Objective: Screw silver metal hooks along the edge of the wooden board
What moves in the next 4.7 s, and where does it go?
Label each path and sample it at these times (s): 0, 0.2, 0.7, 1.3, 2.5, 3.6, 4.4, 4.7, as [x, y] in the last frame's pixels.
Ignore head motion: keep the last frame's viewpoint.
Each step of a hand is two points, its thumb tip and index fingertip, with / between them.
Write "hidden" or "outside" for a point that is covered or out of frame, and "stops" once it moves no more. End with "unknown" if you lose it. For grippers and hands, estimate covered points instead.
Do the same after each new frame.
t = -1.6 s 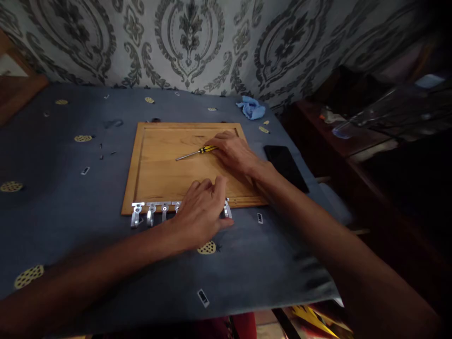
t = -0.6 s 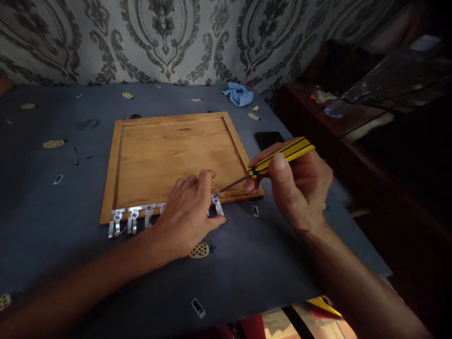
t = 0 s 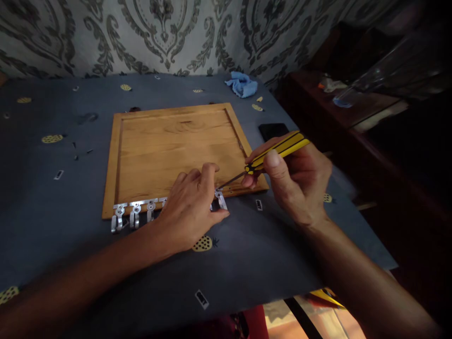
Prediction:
yellow and black screwdriver: [261, 163] [259, 165] [250, 161] [238, 161] [281, 153] [258, 168] [256, 168] [265, 164]
right hand: [265, 152]/[255, 157] [254, 163]/[250, 154] [232, 174]/[241, 165] [221, 177]/[232, 162] [261, 151]/[265, 157] [236, 178]/[248, 168] [241, 173]/[248, 164] [254, 162]/[267, 160]

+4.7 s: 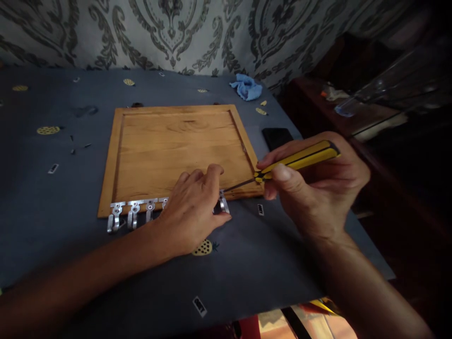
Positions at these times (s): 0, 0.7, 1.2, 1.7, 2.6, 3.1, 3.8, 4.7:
yellow and black screwdriver: [278, 169] [263, 172] [267, 175] [272, 172] [269, 171] [265, 171] [267, 174] [269, 172]
right hand: [266, 166]/[280, 164] [263, 174]/[259, 153] [259, 177]/[265, 164] [268, 170]/[290, 164] [256, 170]/[278, 162] [269, 166]/[264, 152] [258, 172]/[278, 169] [260, 177]/[286, 163]

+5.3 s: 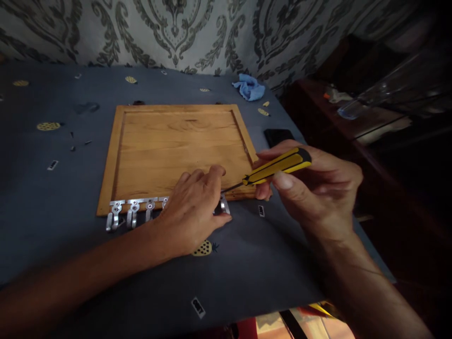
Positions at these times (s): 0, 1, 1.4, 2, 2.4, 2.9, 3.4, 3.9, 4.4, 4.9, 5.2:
yellow and black screwdriver: [265, 173] [271, 174] [269, 177] [271, 177] [270, 179] [268, 178] [269, 179] [270, 178] [278, 176] [271, 177] [266, 184]
right hand: [268, 175]/[263, 156] [267, 172]/[281, 168] [265, 177]/[269, 159] [266, 181]/[277, 168] [263, 179]/[267, 170] [262, 181]/[268, 166] [260, 181]/[271, 176] [272, 177]/[280, 172] [280, 171]/[286, 160] [265, 178]/[279, 171] [258, 186]/[264, 168]

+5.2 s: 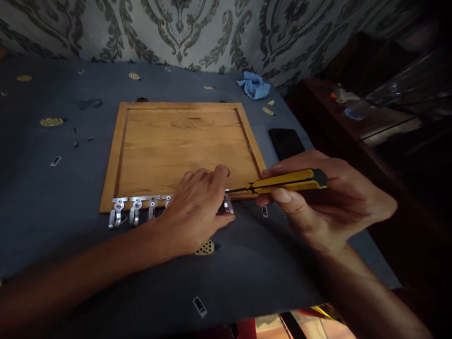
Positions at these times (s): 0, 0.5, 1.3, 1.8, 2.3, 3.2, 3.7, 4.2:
yellow and black screwdriver: [274, 185] [272, 181] [303, 168] [276, 176] [260, 150] [221, 150] stops
right hand: [264, 186]/[272, 168] [264, 184]/[266, 165] [314, 158]/[311, 141] [272, 173]/[273, 160] [276, 136]/[275, 142] [235, 188]/[235, 194] [250, 189]/[259, 201] [247, 194]/[233, 197]

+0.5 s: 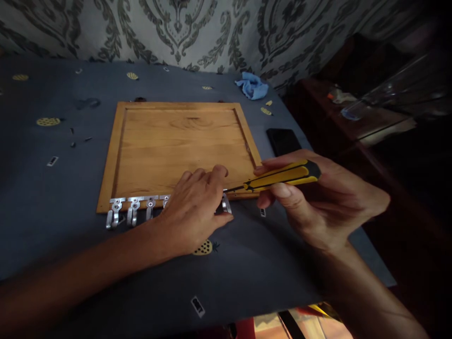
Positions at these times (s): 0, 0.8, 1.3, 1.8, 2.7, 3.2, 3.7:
yellow and black screwdriver: [270, 181] [299, 168] [273, 176] [258, 150] [219, 150] stops
right hand: [261, 184]/[263, 165] [310, 157]/[308, 141] [269, 173]/[270, 160] [274, 136]/[273, 142] [233, 188]/[233, 194] [248, 189]/[256, 200] [245, 194]/[231, 197]

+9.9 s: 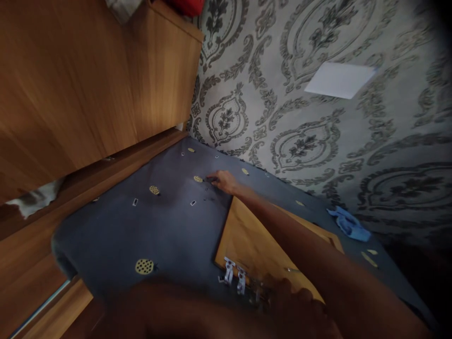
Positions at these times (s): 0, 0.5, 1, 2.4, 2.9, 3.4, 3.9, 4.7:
small dark screw: hidden [205, 187] [211, 196] [339, 338] hidden hidden hidden hidden
right hand: [208, 183]/[208, 177] [204, 190]/[206, 185] [207, 192]/[208, 188] outside outside outside/[331, 335] outside outside

